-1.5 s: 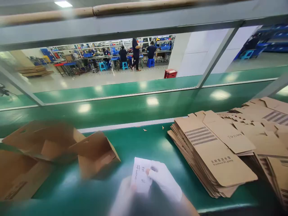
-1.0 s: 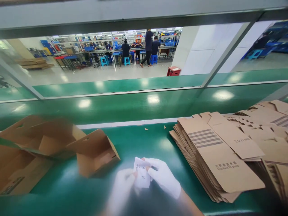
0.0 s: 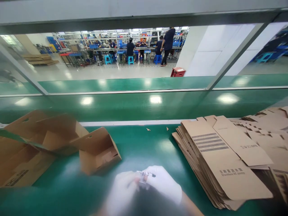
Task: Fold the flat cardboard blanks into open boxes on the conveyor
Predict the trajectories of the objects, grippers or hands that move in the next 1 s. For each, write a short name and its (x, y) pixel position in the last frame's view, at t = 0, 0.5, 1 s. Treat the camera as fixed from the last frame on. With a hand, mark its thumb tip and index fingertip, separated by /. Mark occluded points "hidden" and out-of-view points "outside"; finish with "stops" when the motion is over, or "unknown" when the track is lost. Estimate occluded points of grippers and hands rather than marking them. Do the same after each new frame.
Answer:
white paper slip: (144, 179) (137, 120) (133, 107)
right hand: (141, 176)/(144, 185) (146, 125)/(142, 131) (136, 146)/(132, 144)

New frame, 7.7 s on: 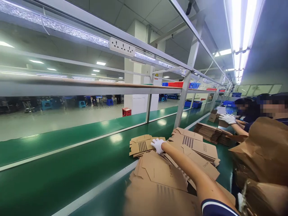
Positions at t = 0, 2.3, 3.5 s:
right hand: (158, 153)/(153, 146) (155, 142)/(153, 136) (111, 194)/(118, 192)

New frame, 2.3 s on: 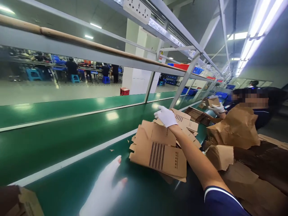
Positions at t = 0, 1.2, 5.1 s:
left hand: (123, 176)/(120, 160) (89, 172)/(92, 156) unknown
right hand: (157, 113)/(156, 109) (120, 146)/(124, 145) unknown

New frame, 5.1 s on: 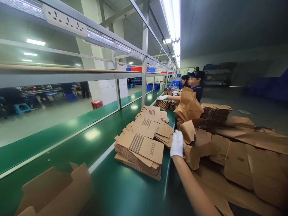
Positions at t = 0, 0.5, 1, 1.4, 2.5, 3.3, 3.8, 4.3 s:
striped cardboard box blank: hidden hidden (73, 203) (71, 208) (91, 198) (108, 206) outside outside

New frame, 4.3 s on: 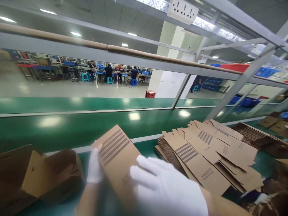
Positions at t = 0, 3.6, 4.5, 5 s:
striped cardboard box blank: (122, 165) hidden (36, 173) (36, 173)
striped cardboard box blank: (196, 159) (129, 142) (138, 152) (143, 154)
left hand: (103, 143)/(107, 140) (126, 155)/(116, 136) (134, 177)/(134, 147) (139, 182)/(135, 159)
right hand: (143, 197)/(136, 185) (138, 147)/(141, 132) (141, 176)/(144, 168) (151, 135)/(142, 133)

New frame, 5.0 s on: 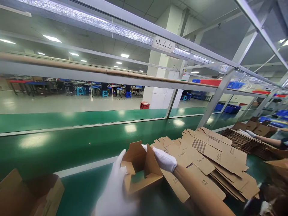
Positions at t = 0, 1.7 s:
striped cardboard box blank: (142, 168) (127, 170)
left hand: (140, 200)/(134, 174) (101, 156)/(97, 150)
right hand: (148, 147)/(139, 145) (140, 182)/(136, 183)

